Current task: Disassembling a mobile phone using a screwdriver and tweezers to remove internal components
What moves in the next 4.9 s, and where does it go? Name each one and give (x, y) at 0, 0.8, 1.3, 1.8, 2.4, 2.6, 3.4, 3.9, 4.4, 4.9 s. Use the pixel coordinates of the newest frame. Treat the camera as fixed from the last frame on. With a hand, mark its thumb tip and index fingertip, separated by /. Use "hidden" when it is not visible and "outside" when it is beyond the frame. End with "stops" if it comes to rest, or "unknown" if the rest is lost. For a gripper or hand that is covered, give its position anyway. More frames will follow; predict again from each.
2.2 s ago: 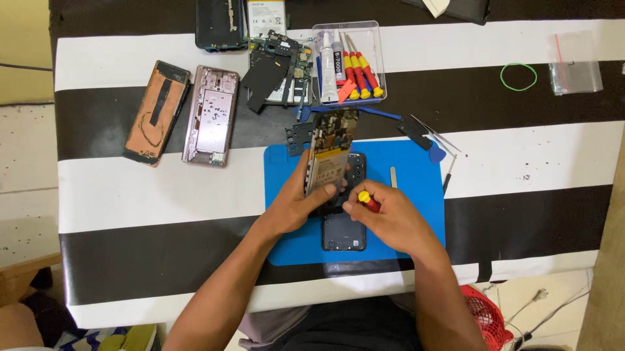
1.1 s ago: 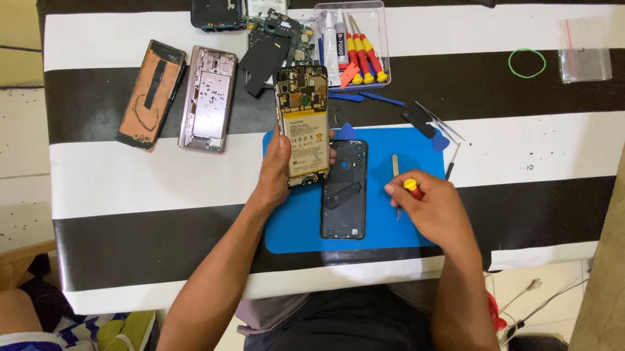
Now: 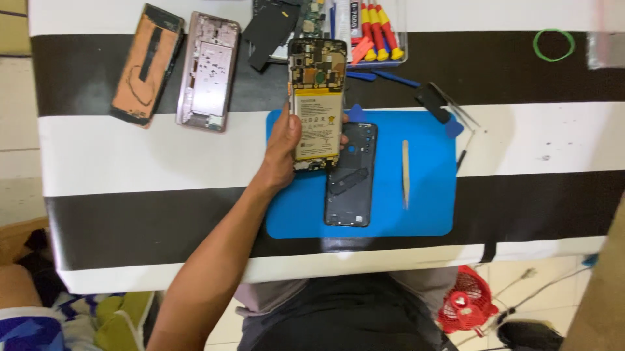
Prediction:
red screwdriver with yellow cap: hidden hidden hidden hidden (429, 153) (420, 153) (358, 183) (427, 176) (440, 112) (353, 177)
notched black plastic speaker cover: (349, 180) (349, 180) (349, 180) (349, 180) (349, 180) (349, 180) (345, 185) (395, 175) (395, 151) (395, 151)
rectangular black speaker module: (433, 104) (433, 104) (433, 104) (433, 104) (433, 104) (433, 104) (433, 104) (433, 104) (428, 100) (325, 160)

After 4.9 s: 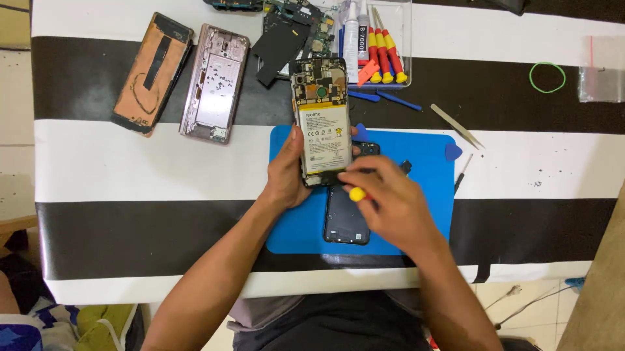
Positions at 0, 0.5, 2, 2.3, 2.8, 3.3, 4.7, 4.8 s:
red screwdriver with yellow cap: (358, 195) (341, 206) (359, 199) (388, 188) (365, 192) (352, 193) (381, 208) (375, 211)
rectangular black speaker module: (333, 178) (320, 184) (339, 199) (354, 184) (327, 184) (324, 185) (329, 180) (329, 180)
left hand: (294, 126)/(333, 109) (295, 122)/(337, 113) (286, 121)/(339, 116) (284, 122)/(339, 115) (284, 118)/(336, 113) (286, 117)/(340, 117) (330, 148)/(327, 119) (330, 148)/(326, 120)
right hand: (355, 186)/(345, 177) (344, 191)/(325, 185) (345, 190)/(341, 180) (354, 195)/(365, 163) (332, 187)/(341, 170) (329, 186)/(332, 172) (359, 187)/(362, 175) (351, 191)/(357, 181)

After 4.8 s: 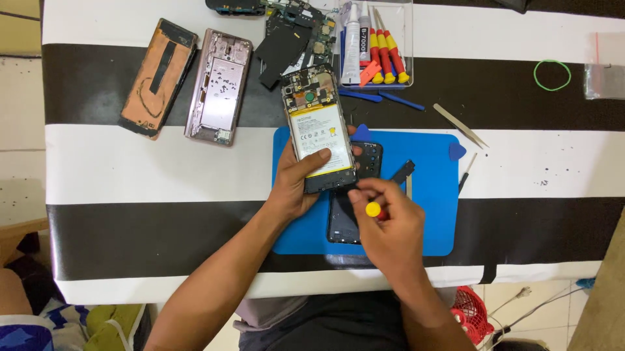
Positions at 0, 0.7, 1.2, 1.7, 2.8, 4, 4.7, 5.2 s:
opened phone with exposed battery: (318, 130) (312, 129) (307, 126) (308, 127) (313, 129) (331, 141) (327, 138) (327, 137)
red screwdriver with yellow cap: (377, 212) (378, 201) (400, 269) (388, 268) (380, 219) (382, 202) (435, 195) (484, 163)
rectangular black speaker module: (331, 181) (340, 183) (351, 213) (348, 213) (331, 197) (337, 196) (381, 182) (423, 150)
left hand: (331, 149)/(328, 122) (337, 158)/(325, 121) (327, 151)/(320, 117) (326, 154)/(320, 117) (308, 154)/(322, 118) (335, 156)/(341, 125) (319, 147)/(333, 124) (317, 146)/(333, 122)
right hand: (353, 192)/(359, 182) (357, 181)/(366, 168) (372, 231)/(371, 236) (366, 227)/(362, 233) (352, 206)/(356, 201) (358, 195)/(359, 200) (404, 184)/(403, 194) (448, 154)/(448, 163)

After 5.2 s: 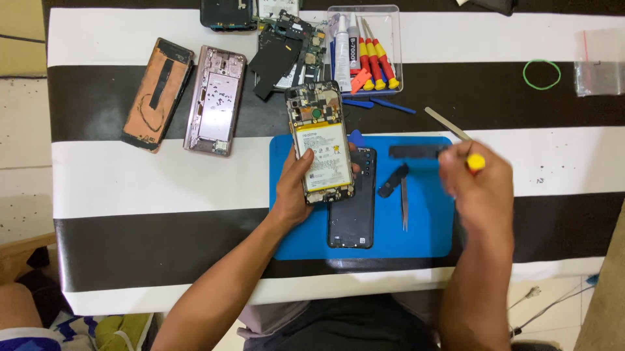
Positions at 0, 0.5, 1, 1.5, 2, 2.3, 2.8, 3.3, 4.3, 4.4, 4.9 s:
opened phone with exposed battery: (320, 143) (262, 117) (222, 118) (292, 125) (309, 129) (320, 131) (317, 130) (312, 128) (313, 134) stops
red screwdriver with yellow cap: (475, 163) (436, 151) (437, 155) (435, 159) (421, 176) (379, 186) (402, 176) (367, 185) (363, 194) (365, 193) (381, 197)
rectangular black speaker module: (415, 152) (404, 147) (401, 148) (402, 148) (376, 156) (340, 174) (363, 156) (327, 178) stops
left hand: (311, 152)/(326, 129) (267, 127)/(266, 112) (223, 131)/(219, 108) (273, 126)/(294, 111) (290, 132)/(314, 116) (325, 163)/(325, 117) (327, 154)/(326, 113) (313, 152)/(321, 115) (328, 165)/(324, 122) (329, 165)/(325, 122) (330, 164)/(329, 124)
right hand: (440, 155)/(440, 164) (424, 144)/(426, 150) (421, 144)/(428, 147) (414, 155)/(414, 140) (392, 170)/(393, 153) (356, 178)/(354, 161) (378, 163)/(382, 149) (347, 171)/(341, 165) (341, 176)/(333, 170) (342, 175)/(333, 169) (350, 176)/(345, 177)

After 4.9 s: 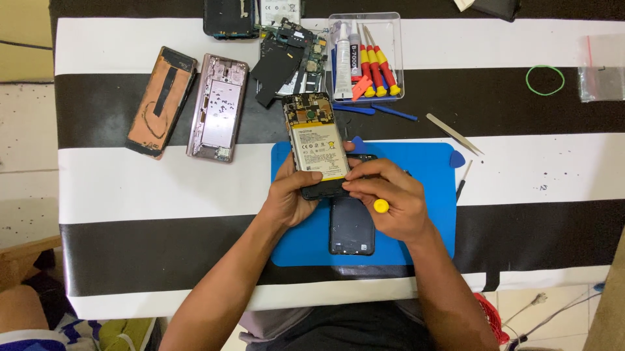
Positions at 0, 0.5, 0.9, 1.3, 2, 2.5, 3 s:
opened phone with exposed battery: (316, 145) (317, 148) (317, 147) (298, 133) (314, 139) (309, 140) (305, 139)
red screwdriver with yellow cap: (381, 206) (379, 204) (378, 205) (442, 197) (397, 183) (380, 192) (404, 185)
rectangular black speaker module: (325, 190) (325, 190) (328, 191) (395, 165) (355, 177) (353, 174) (366, 161)
left hand: (330, 172)/(330, 132) (329, 170)/(329, 138) (332, 176)/(329, 135) (308, 155)/(308, 121) (344, 182)/(326, 129) (342, 178)/(325, 131) (308, 156)/(316, 126)
right hand: (350, 184)/(345, 186) (349, 188)/(349, 182) (351, 185)/(347, 181) (418, 165)/(415, 168) (376, 161)/(373, 152) (362, 175)/(367, 161) (387, 159)/(387, 154)

